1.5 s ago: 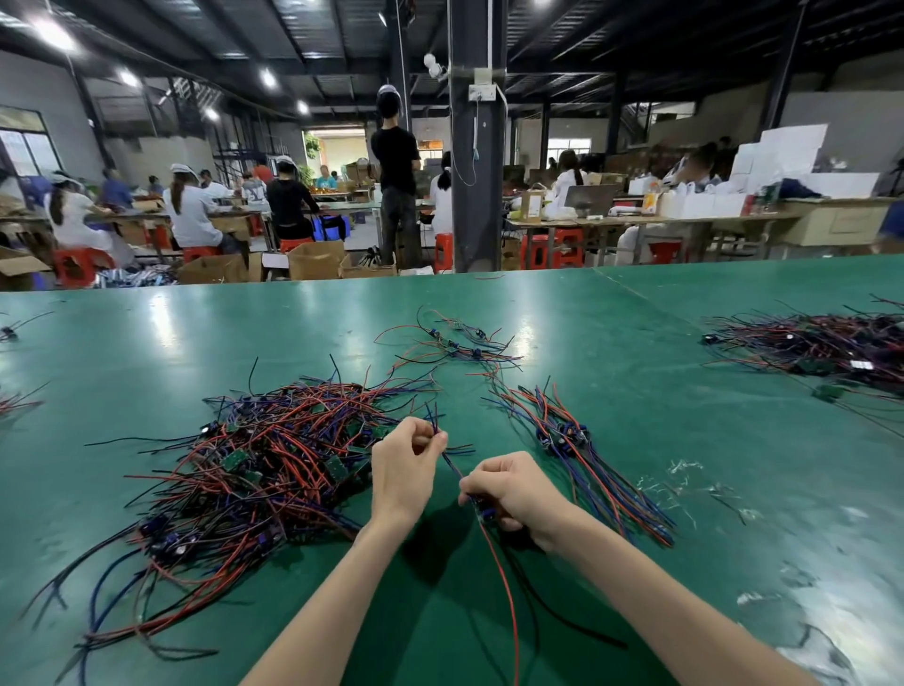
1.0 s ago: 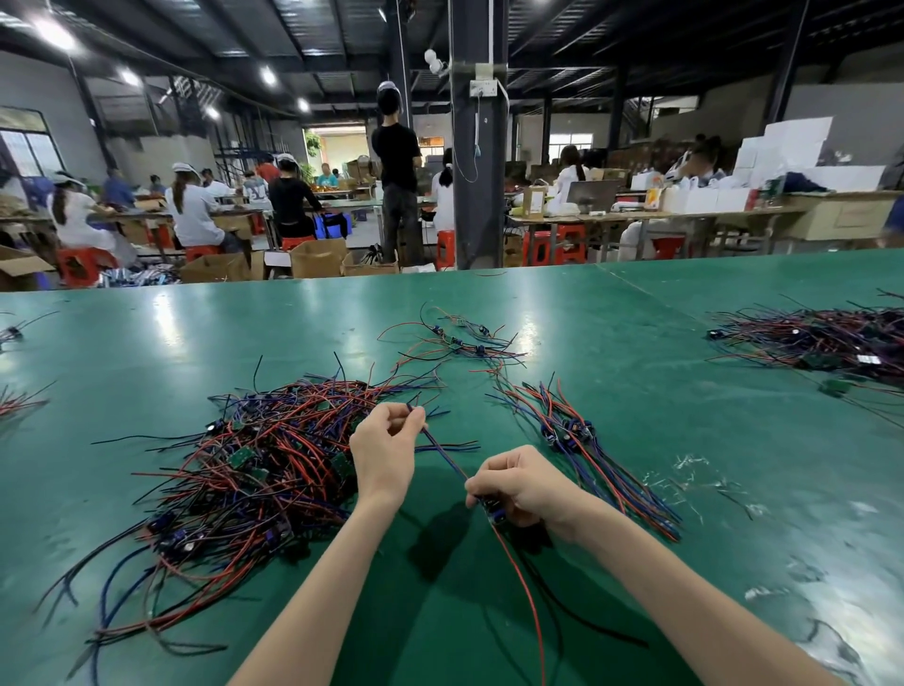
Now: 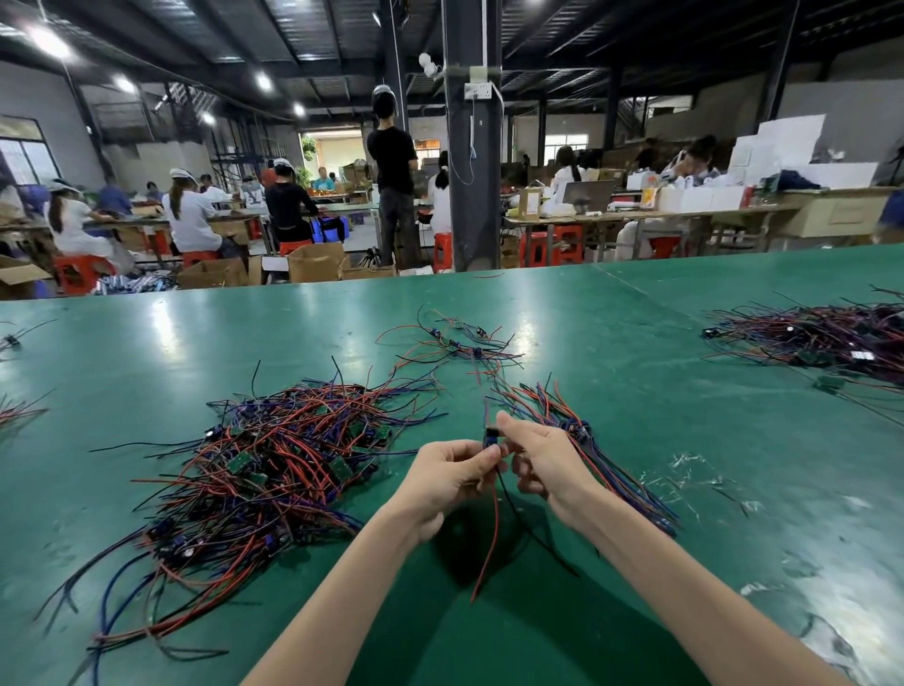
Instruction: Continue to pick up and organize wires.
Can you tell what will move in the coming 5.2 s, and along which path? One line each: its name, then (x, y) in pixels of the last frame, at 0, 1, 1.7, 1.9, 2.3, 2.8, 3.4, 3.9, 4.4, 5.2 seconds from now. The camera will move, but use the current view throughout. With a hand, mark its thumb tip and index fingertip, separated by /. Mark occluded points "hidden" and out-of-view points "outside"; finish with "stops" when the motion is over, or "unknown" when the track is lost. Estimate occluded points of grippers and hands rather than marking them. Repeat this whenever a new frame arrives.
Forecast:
small circuit board with red, black and blue wires: (492, 440) (467, 437) (460, 429) (459, 428) (462, 426) (428, 408) (408, 398) (403, 397) (385, 399) (383, 401)
left hand: (501, 455)/(506, 458) (480, 446)/(484, 458) (475, 434)/(480, 453) (475, 432)/(478, 452) (480, 437)/(482, 458) (448, 413)/(450, 427) (427, 403)/(431, 416) (421, 402)/(427, 412) (401, 400)/(405, 408) (400, 399)/(407, 410)
right hand: (494, 414)/(487, 436) (469, 465)/(470, 487) (477, 470)/(470, 492) (474, 472)/(468, 491) (482, 479)/(470, 484) (471, 491)/(463, 501) (463, 497)/(458, 508) (470, 498)/(457, 505) (459, 490)/(435, 492) (456, 478)/(446, 457)

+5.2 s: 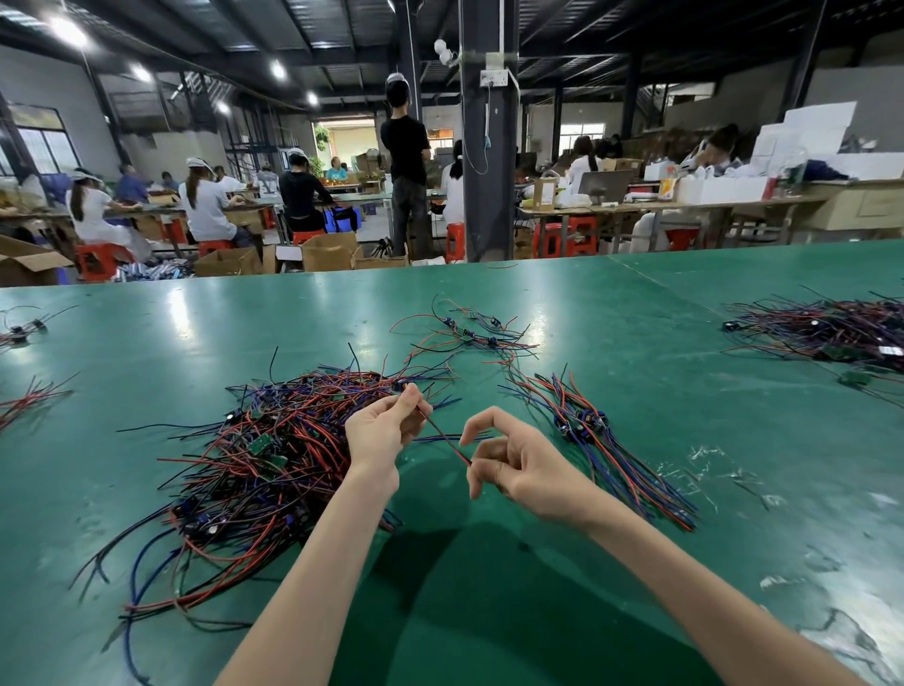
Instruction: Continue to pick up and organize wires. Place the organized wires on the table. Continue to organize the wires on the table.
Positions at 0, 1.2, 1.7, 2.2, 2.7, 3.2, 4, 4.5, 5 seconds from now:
small circuit board with red, black and blue wires: (401, 388) (588, 416) (592, 419) hidden hidden hidden hidden hidden hidden
small circuit board with red, black and blue wires: hidden hidden hidden hidden hidden (353, 381) (372, 369) (442, 394) (487, 410)
left hand: (417, 386)/(424, 397) (484, 423)/(497, 435) (468, 429)/(480, 424) (386, 439)/(380, 417) (367, 443)/(364, 421) (366, 414)/(361, 391) (376, 371)/(369, 352) (464, 402)/(444, 390) (477, 409)/(481, 391)
right hand: (473, 465)/(464, 443) (583, 428)/(589, 441) (609, 415)/(621, 406) (549, 426)/(554, 406) (508, 451)/(507, 428) (515, 450)/(514, 431) (512, 445)/(504, 428) (491, 443)/(482, 432) (496, 428)/(493, 424)

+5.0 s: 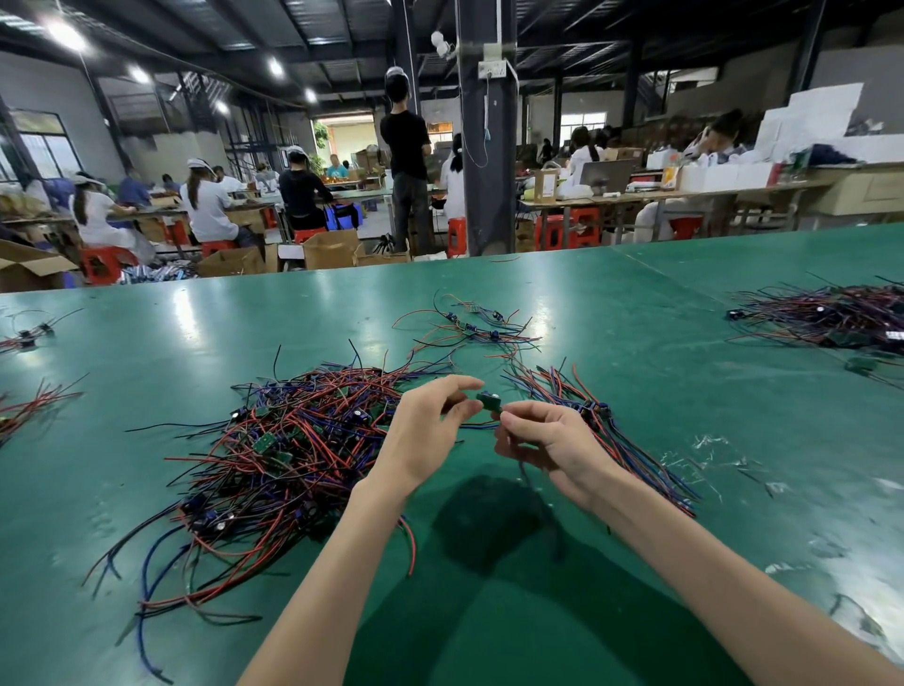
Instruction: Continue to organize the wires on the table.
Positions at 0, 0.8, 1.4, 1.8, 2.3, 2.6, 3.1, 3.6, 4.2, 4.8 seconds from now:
small circuit board with red, black and blue wires: (489, 403) (505, 421) (496, 449) (499, 452) (508, 440) (511, 449) (516, 461) (515, 465) stops
left hand: (479, 403)/(482, 384) (483, 404)/(498, 392) (498, 417)/(499, 416) (493, 413)/(491, 414) (492, 414)/(486, 415) (496, 420)/(491, 417) (466, 415)/(465, 413) (438, 395)/(441, 409) (413, 388)/(435, 397) (415, 399)/(434, 398)
right hand: (498, 422)/(495, 417) (507, 423)/(501, 425) (487, 437)/(491, 448) (488, 441)/(485, 451) (502, 429)/(496, 440) (497, 434)/(494, 448) (502, 448)/(497, 465) (499, 453)/(494, 470) (499, 457)/(497, 474) (497, 459)/(494, 478)

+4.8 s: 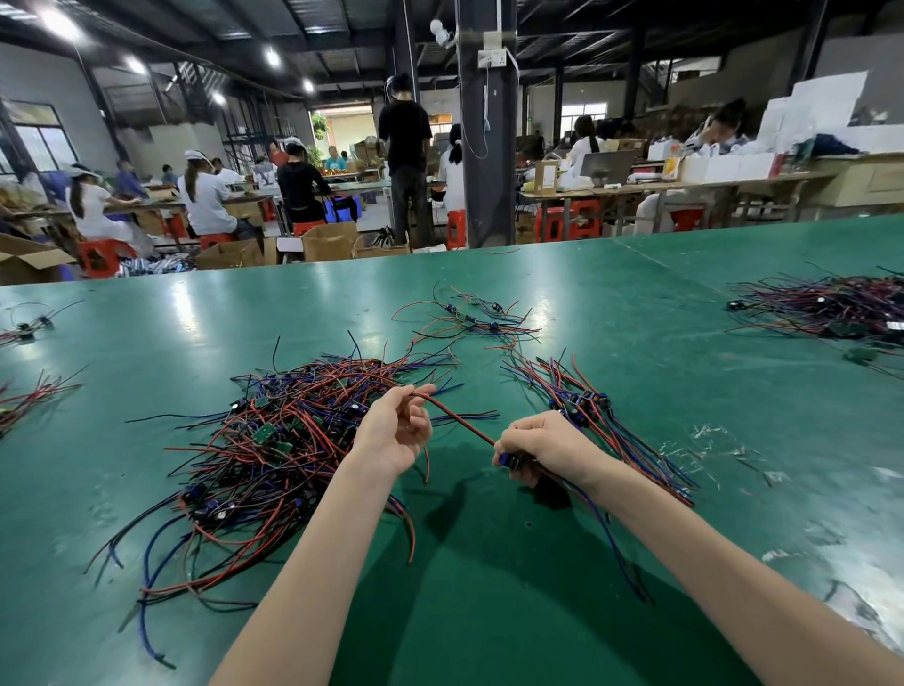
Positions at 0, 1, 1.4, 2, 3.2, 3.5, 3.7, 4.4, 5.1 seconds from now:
small circuit board with red, black and blue wires: (511, 460) (513, 459) (510, 463) (505, 429) (484, 410) (483, 411) (477, 411) stops
left hand: (415, 390)/(434, 388) (409, 377)/(431, 390) (410, 383)/(431, 392) (501, 401)/(506, 414) (502, 407)/(508, 418) (499, 412)/(506, 423) (496, 422)/(501, 414) (498, 411)/(510, 425) (497, 418)/(500, 425)
right hand: (496, 448)/(494, 467) (497, 447)/(495, 466) (496, 450)/(494, 467) (499, 413)/(489, 422) (496, 418)/(494, 425) (497, 419)/(495, 426) (497, 430)/(488, 440) (497, 425)/(488, 430) (494, 433)/(489, 445)

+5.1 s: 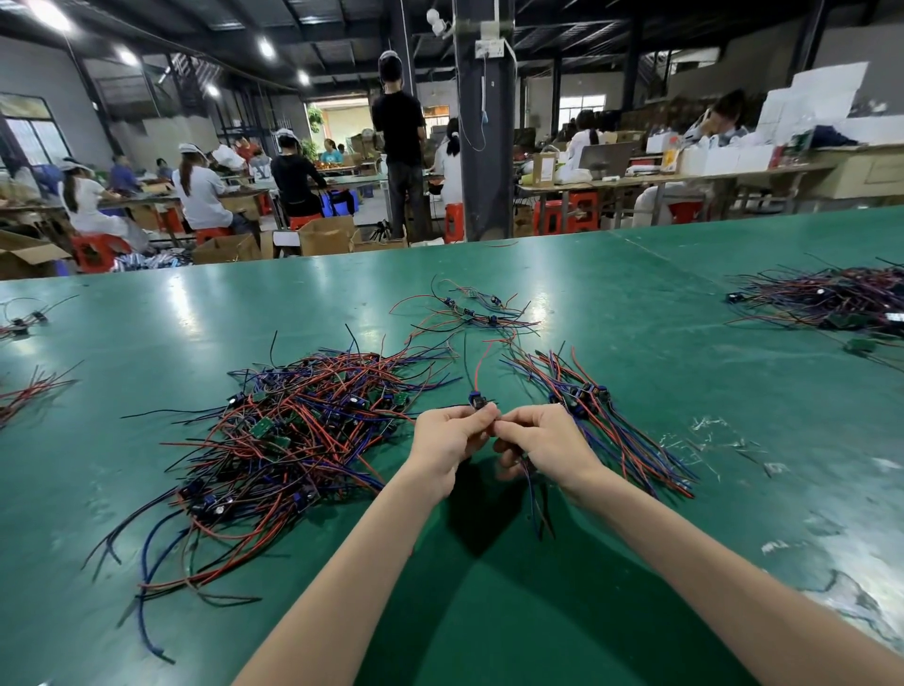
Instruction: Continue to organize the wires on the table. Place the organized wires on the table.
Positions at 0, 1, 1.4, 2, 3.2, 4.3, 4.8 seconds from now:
small circuit board with red, black and blue wires: (477, 400) (405, 373) (437, 373) (455, 384) (472, 390) (574, 405) hidden
left hand: (497, 412)/(500, 419) (424, 376)/(431, 383) (456, 376)/(463, 386) (476, 389)/(477, 404) (490, 396)/(494, 411) (416, 410)/(404, 410) (408, 400)/(399, 398)
right hand: (494, 427)/(489, 439) (452, 472)/(451, 496) (472, 416)/(473, 457) (462, 437)/(468, 464) (479, 419)/(478, 436) (586, 420)/(589, 411) (564, 424)/(539, 415)

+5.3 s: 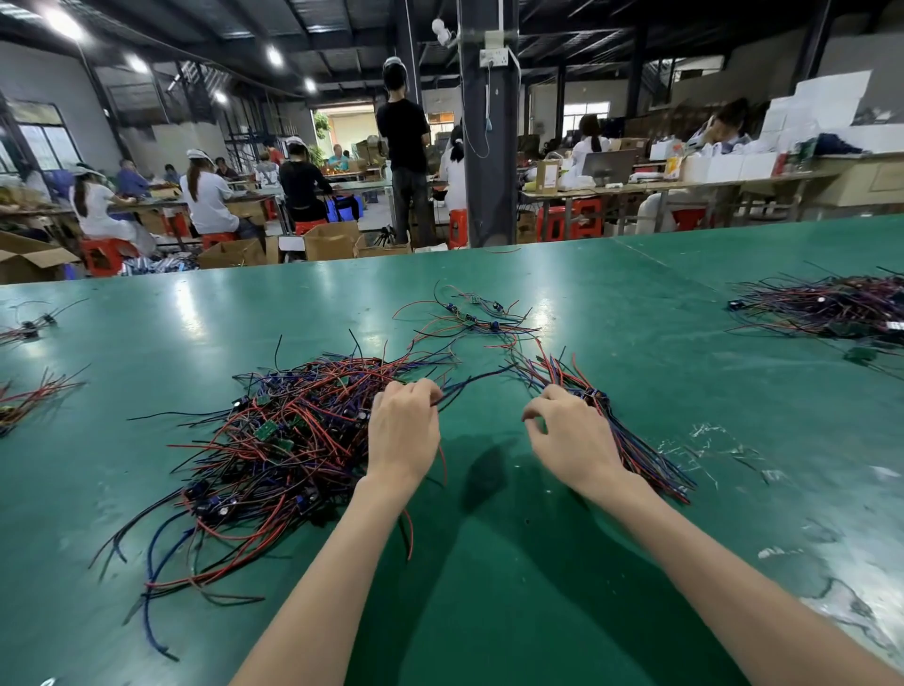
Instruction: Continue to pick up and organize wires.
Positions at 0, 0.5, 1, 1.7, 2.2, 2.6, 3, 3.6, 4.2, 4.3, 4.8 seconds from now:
small circuit board with red and black wires: (421, 410) (463, 437) (460, 448) (474, 428) (510, 413) (462, 336) (473, 325) stops
small circuit board with red, black, blue and purple wires: (424, 400) (459, 412) (386, 368) (311, 347) (382, 468) (382, 468) (382, 468) (384, 421) (494, 403) (496, 415) (499, 437)
left hand: (429, 400)/(434, 389) (478, 406)/(472, 400) (376, 347)/(374, 354) (372, 412)/(346, 357) (502, 426)/(513, 413) (475, 343)/(474, 353) (407, 339)/(417, 338) (413, 424)/(416, 419) (488, 397)/(502, 392) (486, 414)/(494, 401) (493, 428)/(506, 423)
right hand: (531, 414)/(524, 415) (493, 426)/(493, 432) (514, 406)/(516, 415) (529, 398)/(530, 394) (556, 378)/(548, 373) (531, 398)/(525, 403) (510, 424)/(505, 418) (525, 411)/(514, 414) (517, 398)/(501, 409) (504, 408)/(496, 416) (489, 419)/(505, 436)

